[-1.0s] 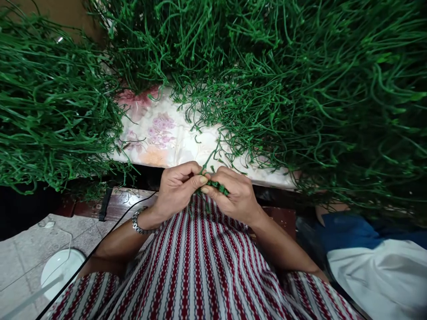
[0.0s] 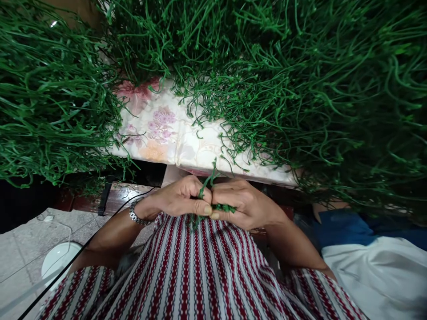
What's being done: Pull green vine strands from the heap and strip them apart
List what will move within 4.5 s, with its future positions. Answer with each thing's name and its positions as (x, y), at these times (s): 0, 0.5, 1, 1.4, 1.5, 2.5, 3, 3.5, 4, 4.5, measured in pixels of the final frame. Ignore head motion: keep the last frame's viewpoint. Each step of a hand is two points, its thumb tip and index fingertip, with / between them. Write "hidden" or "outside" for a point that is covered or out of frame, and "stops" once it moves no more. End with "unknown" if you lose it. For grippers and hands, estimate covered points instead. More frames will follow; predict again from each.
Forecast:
branching green vine strand: (201, 194) (188, 196) (197, 173) (198, 170) (197, 171) (187, 172) (193, 169) (181, 152) (198, 157) (192, 166)
small bunch of green vine tips: (225, 208) (235, 201) (229, 175) (221, 176) (219, 179) (236, 182) hidden hidden hidden hidden
left hand: (214, 208)/(195, 213) (205, 201)/(189, 210) (211, 165)/(202, 180) (215, 167)/(213, 176) (211, 165)/(209, 177) (192, 153)/(189, 170) (201, 151)/(198, 169) (188, 120)/(189, 140) (194, 131)/(201, 126) (200, 159)/(198, 161)
right hand: (210, 214)/(219, 212) (225, 210)/(226, 213) (218, 176)/(215, 175) (202, 181)/(206, 176) (205, 185)/(206, 184) (240, 176)/(234, 176) unknown

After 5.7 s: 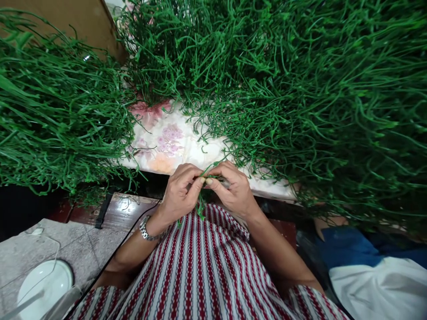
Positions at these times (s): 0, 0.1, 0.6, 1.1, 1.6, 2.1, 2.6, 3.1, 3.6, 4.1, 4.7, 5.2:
branching green vine strand: (202, 180) (203, 180) (203, 182) (205, 184) (206, 184) (206, 198) (191, 191) (191, 183) (195, 185) (191, 186) (187, 184) (183, 192)
small bunch of green vine tips: hidden hidden hidden hidden hidden hidden (220, 198) (208, 183) (209, 185) (206, 187) (207, 187) (206, 192)
left hand: (204, 179)/(206, 181) (205, 180)/(206, 183) (202, 184)/(207, 185) (205, 186)/(208, 188) (203, 186)/(205, 191) (210, 199)/(193, 207) (197, 182)/(203, 189) (197, 171)/(204, 167) (199, 174)/(203, 171) (196, 176)/(196, 179) (188, 171)/(187, 177) (193, 175)/(186, 184)
right hand: (207, 179)/(207, 178) (210, 179)/(208, 179) (214, 177)/(212, 179) (208, 187)/(208, 182) (207, 186)/(209, 188) (210, 200)/(221, 206) (222, 198)/(216, 213) (193, 186)/(196, 174) (198, 184)/(200, 188) (197, 186)/(199, 192) (197, 185)/(202, 193) (198, 194)/(208, 200)

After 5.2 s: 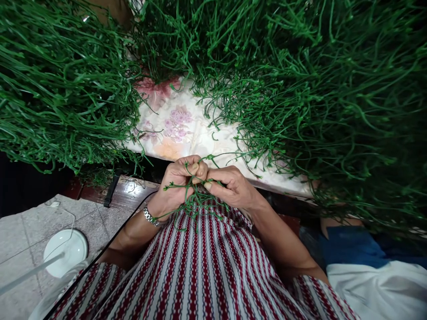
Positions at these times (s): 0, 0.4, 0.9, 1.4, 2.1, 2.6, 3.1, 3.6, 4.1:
branching green vine strand: (191, 181) (193, 176) (194, 176) (193, 178) (188, 184) (186, 187) (187, 176) (193, 177) (210, 177)
small bunch of green vine tips: (216, 183) (214, 177) (212, 177) (218, 181) (219, 183) (220, 187) (262, 190) (216, 176) (224, 184)
left hand: (203, 163)/(195, 174) (202, 159)/(197, 168) (200, 163)/(196, 169) (202, 162)/(196, 172) (200, 167)/(190, 180) (198, 170)/(188, 185) (194, 160)/(192, 169) (200, 161)/(198, 170) (212, 169)/(207, 182)
right hand: (207, 184)/(218, 192) (204, 178)/(212, 187) (197, 180)/(204, 184) (204, 179)/(204, 187) (205, 186)/(208, 194) (207, 191)/(212, 198) (242, 184)/(235, 176) (206, 175)/(202, 163) (209, 180)/(210, 184)

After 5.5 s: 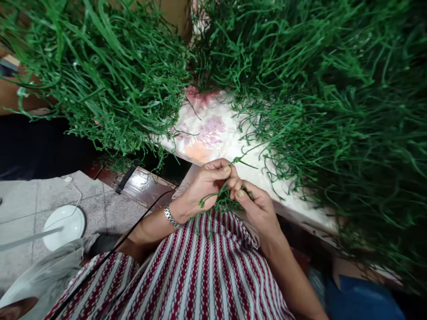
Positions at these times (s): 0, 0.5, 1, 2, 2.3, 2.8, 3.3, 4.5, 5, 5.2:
branching green vine strand: (226, 182) (232, 194) (237, 194) (234, 176) (236, 181) (240, 182) (232, 182) stops
small bunch of green vine tips: (248, 192) (254, 204) (258, 203) (318, 201) (269, 188) (248, 190) (247, 188) (246, 188) (241, 193) (242, 193)
left hand: (234, 167)/(231, 175) (247, 177)/(240, 184) (255, 177)/(246, 187) (240, 161)/(235, 165) (251, 167)/(253, 172) (257, 173)/(257, 174) (240, 175)/(236, 179) (243, 179)/(237, 182) (236, 172)/(232, 179) (238, 172)/(230, 178)
right hand: (237, 191)/(234, 198) (244, 203)/(242, 213) (247, 201)/(242, 210) (314, 200)/(291, 202) (257, 185)/(249, 182) (238, 188)/(239, 192) (236, 186)/(234, 187) (230, 187)/(236, 192) (230, 188)/(233, 194) (232, 191)/(229, 193)

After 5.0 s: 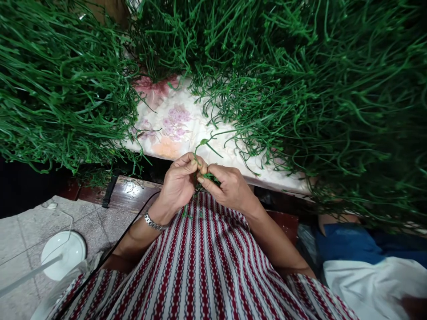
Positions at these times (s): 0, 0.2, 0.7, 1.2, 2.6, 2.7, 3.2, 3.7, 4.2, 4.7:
branching green vine strand: (196, 172) (196, 172) (201, 174) (198, 178) (203, 170) (203, 169) (201, 171) (191, 162) (200, 163) (202, 166)
small bunch of green vine tips: (211, 179) (212, 178) (218, 181) (217, 184) (218, 171) (220, 171) (223, 186) (261, 170) (280, 175) (218, 174)
left hand: (200, 159)/(197, 167) (202, 158)/(195, 167) (211, 160)/(204, 170) (210, 161)/(203, 170) (208, 156)/(205, 161) (207, 155)/(205, 160) (205, 150)/(198, 165) (191, 140)/(182, 155) (203, 145)/(197, 157) (206, 146)/(203, 155)
right hand: (199, 177)/(205, 182) (201, 179)/(200, 181) (208, 184)/(203, 185) (206, 185)/(205, 189) (203, 171)/(208, 177) (206, 171)/(213, 177) (209, 187)/(208, 193) (284, 154)/(267, 166) (250, 173)/(245, 174) (211, 172)/(210, 172)

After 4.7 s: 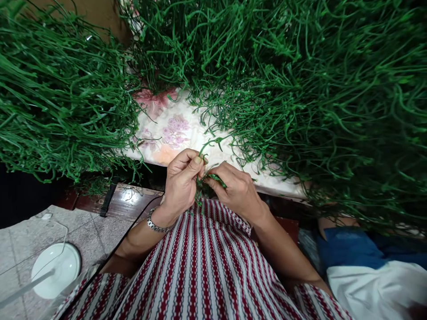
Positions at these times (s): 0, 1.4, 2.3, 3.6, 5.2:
branching green vine strand: (201, 173) (207, 196) (203, 184) (207, 186) (161, 190)
small bunch of green vine tips: (217, 180) (218, 200) (224, 183) (219, 193) hidden
left hand: (204, 154)/(202, 163) (210, 201)/(194, 207) (207, 189)/(202, 180) (205, 187)/(201, 196) (158, 188)/(169, 207)
right hand: (209, 179)/(209, 178) (209, 200)/(215, 204) (206, 188)/(208, 183) (210, 191)/(211, 191) unknown

